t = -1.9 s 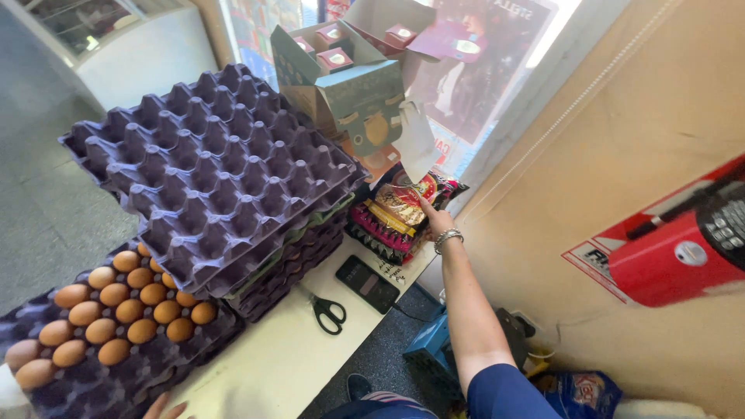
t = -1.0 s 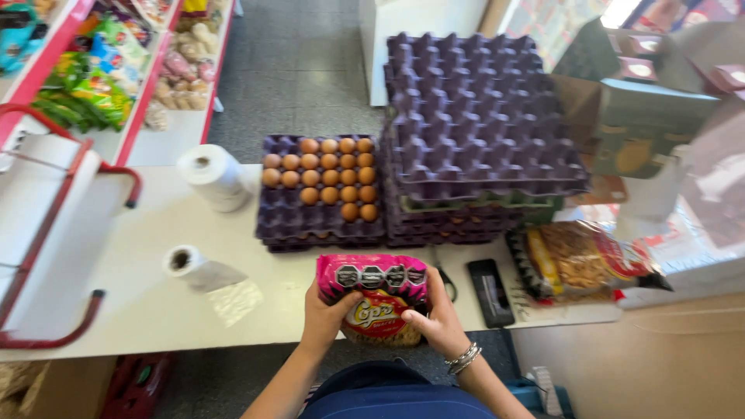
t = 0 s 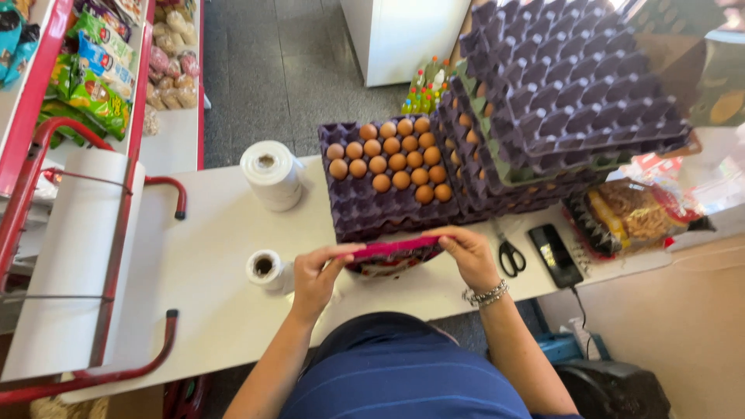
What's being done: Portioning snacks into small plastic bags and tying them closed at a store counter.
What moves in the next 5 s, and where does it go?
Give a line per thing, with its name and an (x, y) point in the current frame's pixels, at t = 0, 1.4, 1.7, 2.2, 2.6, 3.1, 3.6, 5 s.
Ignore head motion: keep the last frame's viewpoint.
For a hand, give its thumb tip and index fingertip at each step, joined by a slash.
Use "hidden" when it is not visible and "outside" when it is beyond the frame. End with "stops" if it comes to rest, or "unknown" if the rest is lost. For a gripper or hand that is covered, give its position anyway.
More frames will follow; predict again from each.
pink and black snack bag: (390, 256) (378, 236) (383, 231) (379, 236) (377, 235) (388, 236) stops
black-handled scissors: (508, 250) (517, 261) (534, 266) (522, 244) (482, 266) (430, 209) (410, 196) (514, 265)
left hand: (356, 249)/(359, 244) (344, 205)/(344, 203) (356, 199)/(359, 199) (352, 211)/(354, 206) (352, 214)/(349, 195) (369, 209)/(371, 207) (369, 204)/(368, 203) (474, 257)/(464, 242)
right hand: (434, 235)/(427, 232) (528, 279)/(529, 259) (534, 288)/(544, 261) (536, 269)/(537, 240) (485, 286)/(485, 260) (461, 225)/(448, 198) (436, 201)/(427, 185) (519, 284)/(524, 268)

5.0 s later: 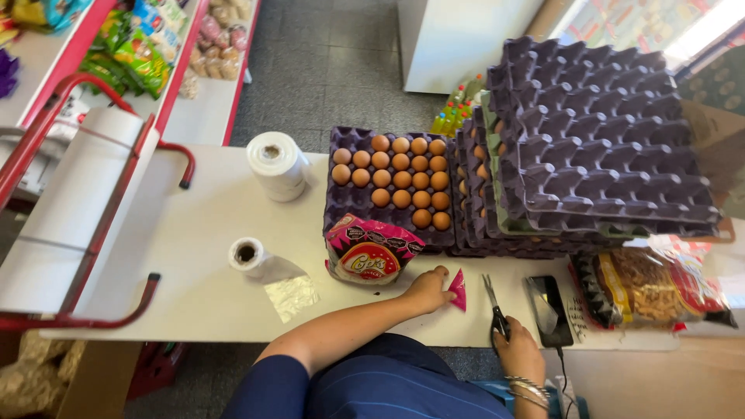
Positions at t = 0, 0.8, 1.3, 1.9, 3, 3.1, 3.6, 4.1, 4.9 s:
pink wrapper corner: (458, 291) (468, 277) stops
small roll of plastic bags: (248, 257) (248, 257) (213, 285) (211, 304) (169, 292) (158, 310) (170, 318) (198, 311) (186, 238)
flat clear plastic bag: (291, 294) (291, 294) (274, 289) (274, 311) (245, 250) stops
clear plastic bag: hidden hidden hidden hidden hidden hidden (234, 326) (271, 325) (263, 273)
left hand: (454, 297)/(449, 279) (244, 294)/(223, 264) (221, 282)/(233, 259) (233, 295)/(229, 266) (162, 290)/(187, 255) (123, 282)/(192, 275) (140, 314)/(212, 271) (198, 299)/(218, 274) (199, 246)/(173, 210)
right hand: (497, 335)/(506, 319) (321, 314)/(315, 293) (291, 284)/(291, 289) (289, 290)/(282, 308) (191, 296)/(203, 304) (176, 303)/(187, 312) (288, 319)/(293, 286) (336, 315)/(328, 316) (299, 277)/(300, 274)

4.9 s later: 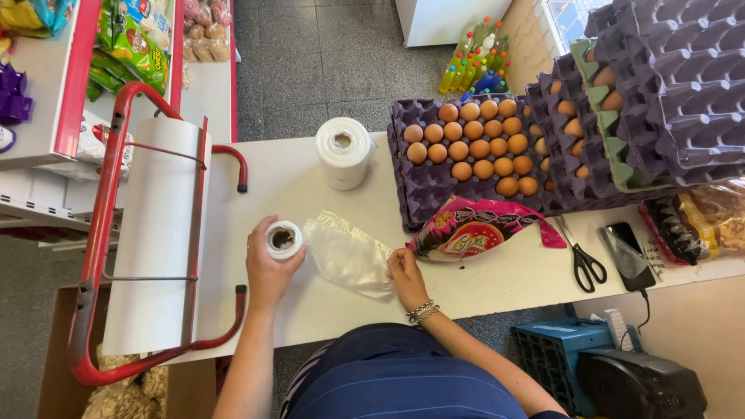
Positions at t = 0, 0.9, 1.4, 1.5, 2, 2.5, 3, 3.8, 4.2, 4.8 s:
small roll of plastic bags: (284, 242) (267, 238) stops
flat clear plastic bag: (338, 236) (338, 236) (338, 236) (338, 236) (338, 236) (338, 236) (338, 236) (338, 236) (323, 238) (310, 240)
clear plastic bag: (355, 263) (375, 261) (373, 269) (374, 275) (390, 286) (395, 281) (382, 287) (342, 278) (297, 272) (327, 270)
left hand: (304, 249)/(271, 216) (362, 259)/(361, 262) (390, 280)/(382, 279) (400, 288)/(392, 279) (361, 286)/(369, 284) (381, 293)/(373, 277) (365, 305)/(361, 277) (356, 295)/(354, 289) (299, 286)/(302, 262) (322, 286)/(327, 258)
right hand: (393, 261)/(391, 258) (390, 267)/(392, 258) (383, 278)/(389, 272) (387, 276)/(397, 278) (421, 270)/(417, 260) (410, 273)/(400, 251) (403, 275)/(393, 261) (384, 283)/(373, 274) (338, 285)/(330, 264) (380, 276)/(364, 265)

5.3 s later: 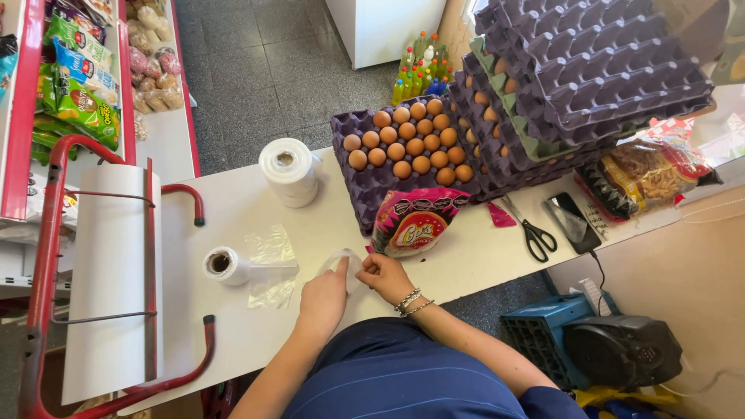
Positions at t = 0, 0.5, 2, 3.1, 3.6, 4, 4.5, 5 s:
clear plastic bag: (347, 271) (326, 260) (350, 273) (356, 259) (353, 249) (352, 241) (352, 253) (352, 254)
left hand: (339, 288)/(343, 258) (312, 285)/(320, 282) (333, 276)/(329, 266) (346, 267)/(344, 261) unknown
right hand: (357, 275)/(362, 271) (367, 285)/(368, 282) (413, 256)/(420, 219) unknown

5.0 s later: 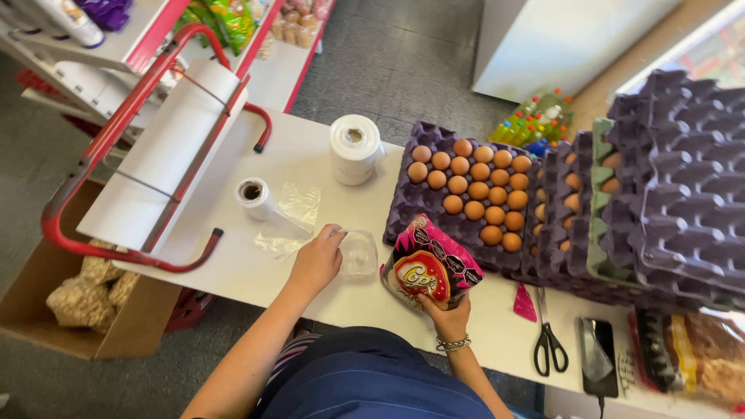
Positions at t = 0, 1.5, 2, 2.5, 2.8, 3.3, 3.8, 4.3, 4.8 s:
pink and black snack bag: (427, 267) hidden hidden (458, 317) (450, 288) (445, 273) stops
clear plastic bag: (356, 254) (359, 242) (360, 228) (361, 236) (358, 239) (356, 245) (310, 211) (286, 183) (275, 167)
left hand: (335, 252)/(345, 235) (353, 255)/(350, 236) (347, 229)/(352, 229) (347, 249)/(350, 226) (344, 246)/(346, 225) (321, 274)/(326, 259) (300, 231)/(298, 232) (281, 204)/(269, 187) (295, 234)/(275, 213)

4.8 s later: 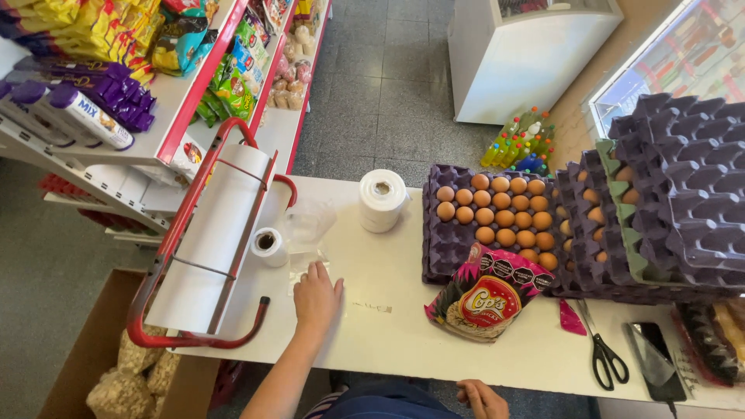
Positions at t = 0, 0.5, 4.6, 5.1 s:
left hand: (340, 279)/(318, 263) (322, 418)/(327, 407) outside unknown
right hand: (465, 380)/(454, 386) (363, 405)/(362, 409) unknown

